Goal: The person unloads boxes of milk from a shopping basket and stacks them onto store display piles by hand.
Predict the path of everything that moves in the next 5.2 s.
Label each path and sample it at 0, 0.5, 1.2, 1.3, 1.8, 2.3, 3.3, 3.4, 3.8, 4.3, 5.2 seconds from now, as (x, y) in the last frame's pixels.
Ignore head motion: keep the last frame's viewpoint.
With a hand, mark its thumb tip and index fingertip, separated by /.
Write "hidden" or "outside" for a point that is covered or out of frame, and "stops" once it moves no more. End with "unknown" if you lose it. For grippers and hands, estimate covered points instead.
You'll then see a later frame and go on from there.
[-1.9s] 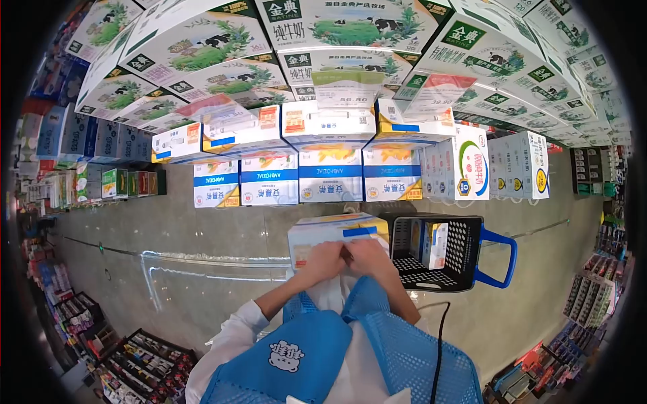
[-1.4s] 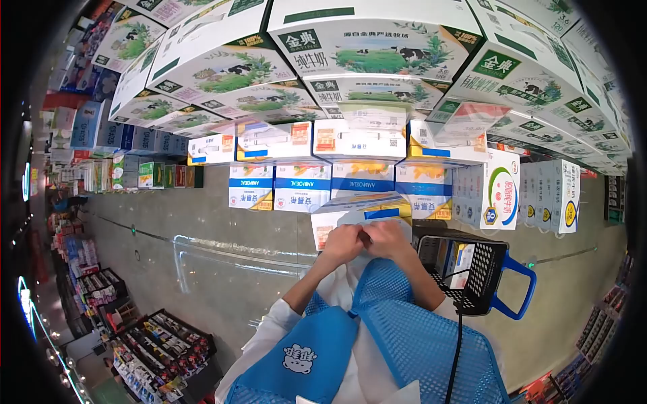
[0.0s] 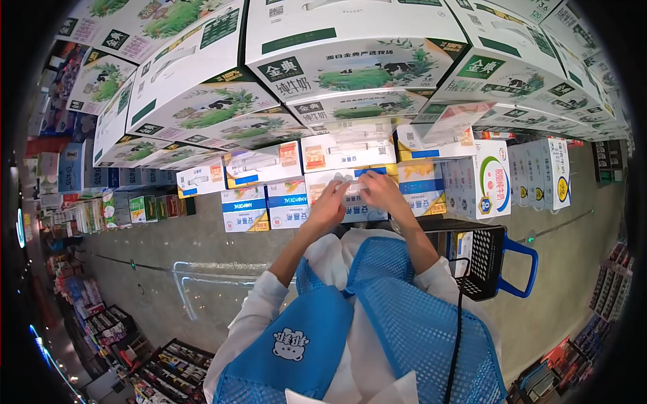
left hand: (340, 204)/(348, 185) (344, 239)/(351, 227) (344, 263)/(352, 253) (340, 266)/(350, 256) (331, 289)/(342, 286) (368, 319)/(379, 318) (424, 338)/(431, 338) (432, 332)/(438, 332) (469, 302)/(475, 303) (475, 285)/(480, 287) (470, 323)/(473, 321)
right hand: (365, 191)/(364, 184) (376, 222)/(376, 217) (385, 248)/(385, 245) (381, 255)/(382, 252) (372, 319)/(376, 314) (382, 341)/(385, 336) (431, 351)/(433, 348) (437, 346)/(438, 343) (467, 319)/(470, 314) (477, 313)/(479, 308) (487, 342)/(489, 338)

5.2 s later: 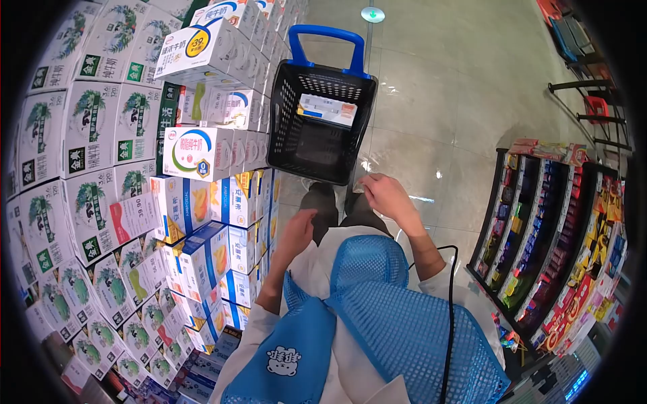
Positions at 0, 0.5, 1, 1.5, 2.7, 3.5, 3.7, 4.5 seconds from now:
white and blue yogurt carton box: (327, 110) (327, 110) (327, 110) (331, 118) (322, 143) (315, 203) (308, 215) (237, 227)
left hand: (309, 222)/(314, 212) (298, 166)/(304, 153) (305, 128)/(311, 120) (325, 117)/(320, 104) (305, 150)/(304, 148) (307, 232)/(308, 233) (295, 242)/(300, 243) (203, 257)/(209, 256)
right hand: (368, 189)/(364, 184) (336, 156)/(333, 152) (331, 119)/(328, 114) (330, 114)/(330, 104) (309, 144)/(308, 140) (317, 228)/(306, 227) (305, 242)/(296, 241) (213, 255)/(209, 251)

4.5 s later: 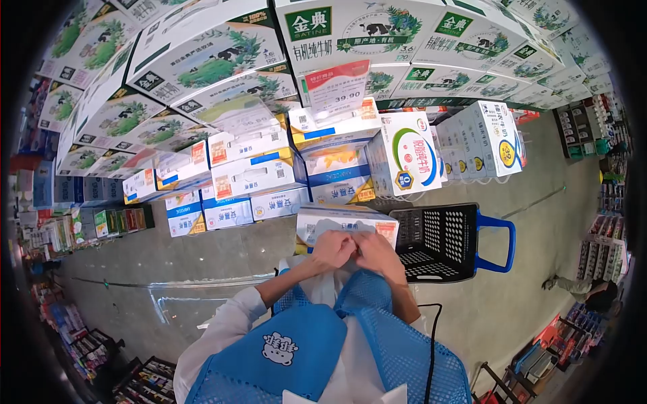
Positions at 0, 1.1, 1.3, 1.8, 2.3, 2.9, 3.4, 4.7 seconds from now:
white and blue yogurt carton box: (347, 228) (342, 164) (339, 157) stops
left hand: (352, 243)/(351, 246) (349, 162)/(348, 165) (343, 153)/(342, 155) (334, 164)/(337, 153) (338, 209)/(345, 202) (362, 251)/(373, 247) (371, 290)/(372, 287) (420, 348)/(450, 325)
right hand: (356, 252)/(354, 242) (355, 169)/(351, 162) (350, 159)/(347, 154) (361, 156)/(356, 147) (380, 213)/(379, 204) (387, 258)/(388, 247) (405, 329)/(408, 324) (455, 355)/(464, 345)

